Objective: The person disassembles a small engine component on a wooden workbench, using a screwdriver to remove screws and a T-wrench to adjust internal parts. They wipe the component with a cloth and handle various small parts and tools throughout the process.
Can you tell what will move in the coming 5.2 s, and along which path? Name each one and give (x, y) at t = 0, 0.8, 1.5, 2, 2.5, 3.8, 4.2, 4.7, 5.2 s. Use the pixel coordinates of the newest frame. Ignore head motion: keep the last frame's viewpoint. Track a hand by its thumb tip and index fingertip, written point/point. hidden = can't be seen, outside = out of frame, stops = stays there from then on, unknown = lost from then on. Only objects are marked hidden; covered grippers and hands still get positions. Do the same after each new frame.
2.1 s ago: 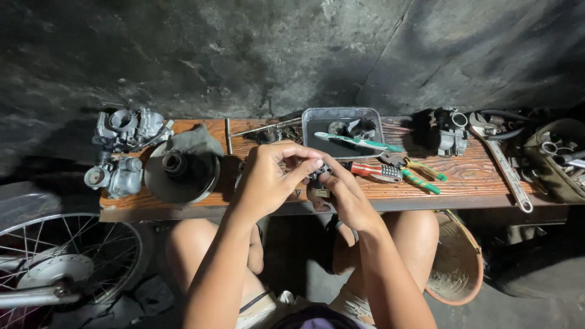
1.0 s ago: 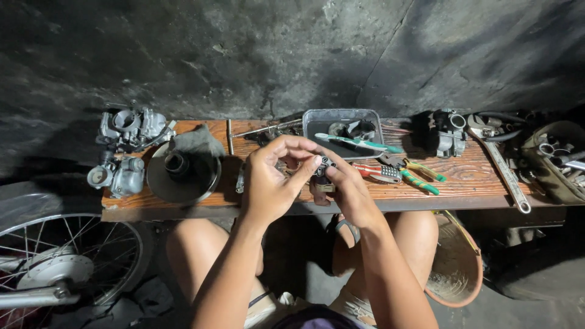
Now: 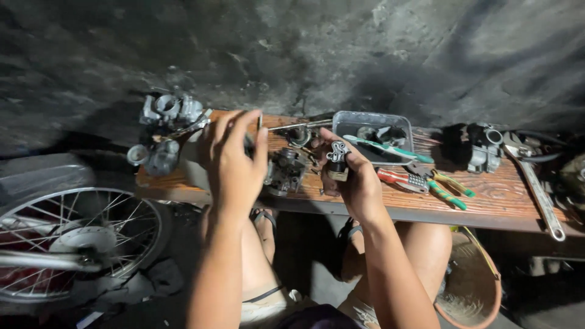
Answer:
small metal valve with cream cap: (337, 161) (275, 149) (300, 145) (299, 159) (306, 186) (295, 171) (295, 180) (290, 183) (292, 186)
dark metal carburetor body: (286, 172) (286, 172) (286, 172) (286, 172) (284, 174) (277, 174) (276, 172) (273, 175) (274, 177)
grey cloth: (249, 136) (265, 144) (228, 133) (222, 141) (218, 147) stops
left hand: (263, 130)/(261, 116) (273, 150)/(256, 151) (221, 130)/(210, 118) (248, 146)/(244, 135) (286, 202)/(281, 157) (299, 192)/(275, 159) (283, 178)/(273, 160) (276, 180)/(274, 157) (278, 185)/(276, 162)
right hand: (348, 156)/(324, 130) (286, 138)/(262, 126) (313, 130)/(290, 112) (291, 176)/(294, 147) (295, 198)/(308, 179) (288, 184)/(289, 170) (291, 185)/(296, 183) (363, 179)/(363, 185) (326, 181)/(323, 171)

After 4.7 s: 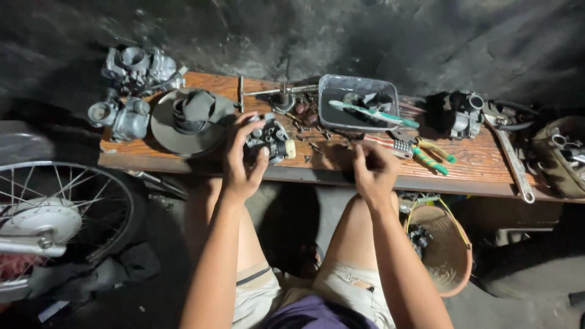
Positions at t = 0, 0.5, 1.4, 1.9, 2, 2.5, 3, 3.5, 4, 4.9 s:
small metal valve with cream cap: (283, 150) (285, 152) (281, 152) (284, 149) (284, 152) (288, 151) (288, 151) (286, 150) (290, 148) (294, 144)
dark metal carburetor body: (265, 141) (268, 140) (252, 141) (255, 138) (257, 140) (265, 141) (265, 140) (265, 137) (269, 137) (270, 137)
left hand: (268, 146)/(265, 122) (271, 151)/(268, 126) (277, 152)/(258, 121) (277, 153)/(258, 120) (275, 152)/(258, 120) (275, 153)/(267, 127) (275, 154)/(267, 126) (274, 152)/(266, 126) (276, 150)/(268, 124) (281, 149)/(269, 127)
right hand: (356, 147)/(356, 153) (319, 149)/(316, 139) (281, 143)/(277, 138) (282, 129)/(278, 119) (316, 113)/(315, 101) (338, 152)/(340, 144) (332, 151)/(332, 141) (334, 152)/(334, 140) (332, 153)/(334, 144) (288, 164)/(290, 160)

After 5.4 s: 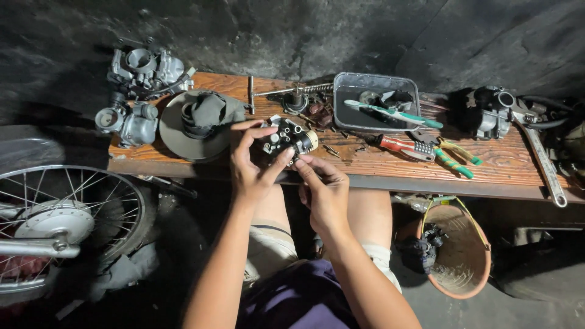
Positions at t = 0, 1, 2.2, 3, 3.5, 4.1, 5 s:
small metal valve with cream cap: (305, 143) (306, 145) (310, 143) (322, 144) (323, 143) stops
dark metal carburetor body: (281, 139) (280, 145) (285, 150) (298, 150) (302, 148) (308, 147) (311, 148)
screwdriver with stars-and-stripes handle: (403, 147) (393, 148) (363, 182) (371, 176) (377, 172) (387, 165) (382, 160)
left hand: (295, 152)/(278, 132) (295, 155)/(280, 136) (306, 160)/(293, 147) (321, 159)/(310, 149) (324, 161)/(314, 151) stops
right hand: (300, 160)/(301, 157) (387, 145)/(390, 142) (361, 188)/(362, 175) (369, 180)/(369, 169) (373, 185)/(382, 159) (387, 181)/(392, 154) (427, 155)/(410, 138)

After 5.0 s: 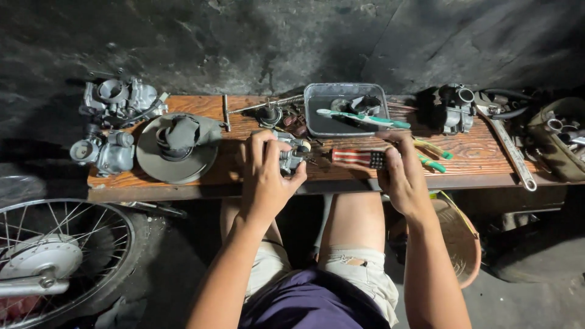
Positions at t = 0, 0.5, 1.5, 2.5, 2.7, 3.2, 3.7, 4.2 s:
small metal valve with cream cap: (302, 149) (305, 150) (310, 151) (311, 149) (311, 149) (309, 148) (353, 127) (363, 134)
dark metal carburetor body: (286, 154) (290, 153) (293, 155) (294, 151) (294, 152) (293, 153) (331, 132) (340, 136)
screwdriver with stars-and-stripes handle: (355, 158) (358, 162) (361, 165) (361, 166) (364, 165) (363, 167) (411, 165) (421, 168)
left hand: (303, 164)/(288, 153) (305, 165)/(292, 153) (309, 166)/(297, 154) (310, 165)/(298, 154) (310, 165)/(297, 154) (309, 165)/(297, 153) (354, 147)/(335, 134) (364, 154)/(341, 137)
right hand: (395, 149)/(379, 135) (398, 151)/(383, 168) (393, 162)/(381, 162) (395, 162)/(387, 151) (382, 178)/(387, 147) (375, 177)/(377, 156) (410, 182)/(424, 160) (420, 178)/(436, 163)

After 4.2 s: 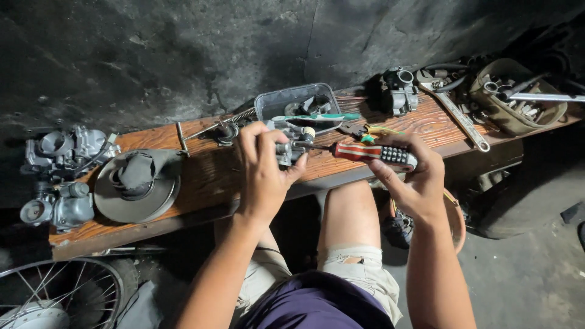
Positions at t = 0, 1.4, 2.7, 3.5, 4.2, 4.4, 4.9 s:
small metal valve with cream cap: (304, 136) (313, 142) (332, 136) (331, 135) (332, 133) stops
dark metal carburetor body: (283, 143) (291, 139) (310, 132) (309, 130) (309, 128) stops
screwdriver with stars-and-stripes handle: (367, 154) (366, 165) (388, 153) (388, 153) (390, 152) (386, 153) (385, 154)
left hand: (310, 154)/(285, 143) (307, 151)/(288, 132) (325, 144)/(310, 121) (326, 142)/(309, 120) stops
right hand: (368, 163)/(379, 145) (385, 179)/(391, 150) (414, 168)/(424, 131) (415, 160)/(408, 139) (419, 156)/(421, 124) (415, 155)/(413, 142) (410, 157)/(409, 140)

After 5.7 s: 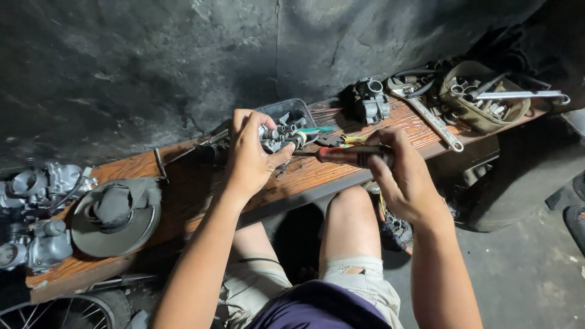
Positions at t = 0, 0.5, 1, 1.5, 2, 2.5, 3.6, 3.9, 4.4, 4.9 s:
small metal valve with cream cap: (297, 140) (293, 143) (287, 139) (289, 139) (292, 139) (288, 141) (276, 143) (237, 151) (233, 175) (237, 179)
dark metal carburetor body: (274, 138) (272, 145) (268, 142) (269, 142) (272, 142) (268, 144) (257, 148) (217, 163) (212, 186) (217, 190)
screwdriver with stars-and-stripes handle: (348, 156) (343, 154) (342, 158) (343, 162) (344, 163) (342, 163) (339, 164) (337, 161) (314, 165) (306, 165)
left hand: (293, 149)/(272, 132) (282, 133)/(267, 134) (273, 128)/(258, 137) (276, 129)/(261, 140) (279, 130)/(263, 144) (276, 131)/(260, 146) (257, 133)/(243, 149) (199, 147)/(190, 169) (194, 177)/(186, 198) (200, 182)/(193, 202)
right hand: (372, 161)/(371, 146) (362, 156)/(365, 137) (354, 165)/(358, 145) (361, 169)/(361, 149) (374, 164)/(364, 149) (365, 173)/(360, 145) (352, 171)/(349, 150) (349, 168)/(345, 154) (325, 174)/(317, 156) (308, 172)/(307, 157)

